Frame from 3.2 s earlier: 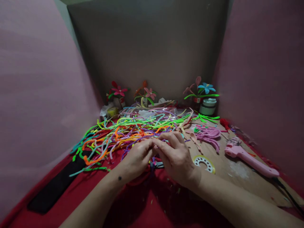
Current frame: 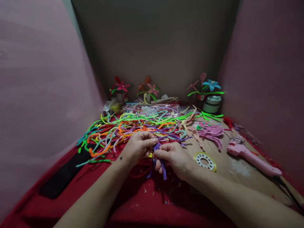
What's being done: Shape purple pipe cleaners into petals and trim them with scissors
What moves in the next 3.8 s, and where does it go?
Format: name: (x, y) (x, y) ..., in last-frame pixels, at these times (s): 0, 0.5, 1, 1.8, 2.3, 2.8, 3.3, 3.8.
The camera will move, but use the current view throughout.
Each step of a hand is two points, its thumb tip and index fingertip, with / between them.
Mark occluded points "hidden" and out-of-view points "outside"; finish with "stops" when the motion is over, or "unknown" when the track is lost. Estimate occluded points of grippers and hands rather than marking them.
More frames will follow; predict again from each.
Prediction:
purple pipe cleaner petal: (158, 148) (156, 151) (159, 149) (154, 149) (159, 144) (164, 137) (164, 137) (165, 144)
left hand: (159, 140)/(154, 143) (160, 139)/(154, 144) (162, 139)/(159, 143) (158, 136)/(150, 143) (159, 135)/(158, 133) (160, 141)/(163, 140) (164, 139)/(162, 146) (168, 145)/(164, 154)
right hand: (153, 152)/(155, 160) (155, 148)/(151, 151) (155, 150)/(154, 155) (151, 155)/(152, 156) (157, 143)/(159, 146) (166, 133)/(167, 134) (163, 136)/(166, 138) (165, 132)/(167, 137)

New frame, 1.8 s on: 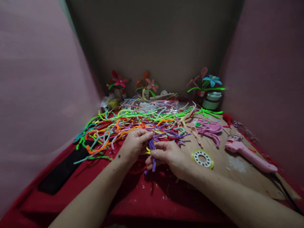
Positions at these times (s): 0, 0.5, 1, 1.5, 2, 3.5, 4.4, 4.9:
purple pipe cleaner petal: (152, 146) (157, 141) (163, 134) (163, 134) (164, 142) (172, 139) (169, 138) (165, 140)
left hand: (156, 133)/(148, 141) (157, 132)/(156, 130) (158, 138)/(161, 137) (162, 136)/(161, 143) (166, 143)/(162, 152) (173, 149)/(166, 156) (165, 147)/(170, 143) (163, 146)/(170, 147)
right hand: (149, 152)/(150, 154) (155, 141)/(157, 144) (165, 131)/(166, 132) (161, 134)/(164, 136) (163, 129)/(165, 134) (170, 124)/(171, 128) (168, 125)/(171, 128) (164, 132)/(165, 136)

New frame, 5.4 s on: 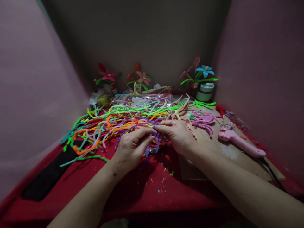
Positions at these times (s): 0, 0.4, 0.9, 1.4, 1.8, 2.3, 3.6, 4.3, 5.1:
purple pipe cleaner petal: (156, 135) (157, 137) (159, 147) (159, 147) (157, 142) (158, 142) (161, 131) (156, 133) (157, 134)
left hand: (154, 139)/(156, 136) (152, 140)/(155, 141) (151, 148)/(155, 151) (154, 146)/(158, 147) (153, 140)/(156, 138) (150, 140)/(157, 141) (155, 148)/(148, 153) (155, 135)/(154, 137) (158, 135)/(156, 138)
right hand: (154, 127)/(158, 131) (154, 130)/(158, 135) (154, 137)/(155, 143) (152, 138)/(155, 143) (152, 132)/(155, 136) (152, 133)/(157, 138) (160, 121)/(162, 124) (154, 127)/(154, 131) (156, 125)/(157, 129)

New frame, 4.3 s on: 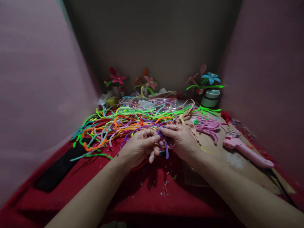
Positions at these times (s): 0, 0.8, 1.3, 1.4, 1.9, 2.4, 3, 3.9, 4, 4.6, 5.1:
purple pipe cleaner petal: (161, 136) (162, 137) (162, 137) (163, 136) (161, 133) (160, 136) (160, 136) (155, 129) stops
left hand: (160, 137)/(159, 139) (163, 137)/(161, 140) (162, 136)/(161, 142) (163, 136)/(162, 142) (159, 134)/(160, 141) (160, 136)/(161, 142) (161, 137)/(162, 141) (156, 133)/(155, 135) (155, 132)/(154, 134) (155, 131)/(155, 135) (157, 134)/(156, 134)
right hand: (160, 129)/(160, 133) (161, 128)/(162, 132) (161, 129)/(164, 134) (162, 129)/(165, 134) (164, 125)/(164, 129) (162, 127)/(164, 129) (163, 126)/(164, 128) (154, 144)/(148, 146) (155, 144)/(149, 146) (161, 134)/(157, 134) (161, 133)/(159, 135)

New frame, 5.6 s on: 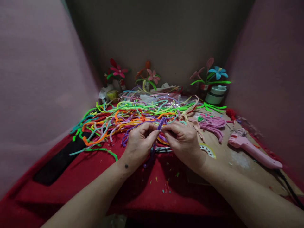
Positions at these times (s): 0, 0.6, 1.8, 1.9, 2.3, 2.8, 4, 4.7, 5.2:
purple pipe cleaner petal: (161, 125) (160, 125) (158, 130) (158, 130) (160, 130) (160, 128) (165, 134) (163, 134) (163, 126)
left hand: (160, 132)/(160, 132) (159, 133)/(162, 132) (163, 135)/(158, 130) (162, 135)/(158, 131) (163, 137)/(163, 133) (163, 135)/(161, 131) (159, 137)/(157, 139) (165, 137)/(163, 142) (162, 130)/(160, 131)
right hand: (165, 130)/(161, 133) (166, 130)/(159, 133) (165, 133)/(160, 137) (165, 133)/(159, 136) (163, 131)/(161, 135) (164, 132)/(160, 134) (165, 122)/(168, 128) (162, 127)/(164, 132) (161, 127)/(165, 133)

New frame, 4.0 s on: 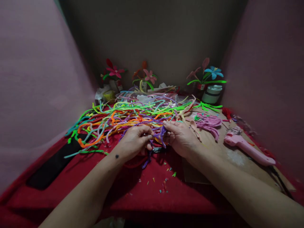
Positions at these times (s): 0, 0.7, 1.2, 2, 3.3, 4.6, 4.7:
purple pipe cleaner petal: (161, 134) (160, 135) (160, 127) (156, 130) (153, 137) stops
left hand: (156, 137)/(155, 140) (162, 137)/(160, 142) (159, 130)/(157, 131) (158, 128)/(156, 133) (158, 132)/(151, 140) (156, 128)/(154, 132) (156, 128)/(155, 133)
right hand: (162, 122)/(164, 129) (159, 128)/(161, 132) (157, 128)/(162, 133) (157, 136)/(160, 142) (158, 137)/(155, 143) (154, 136)/(158, 143) (154, 136)/(157, 143)

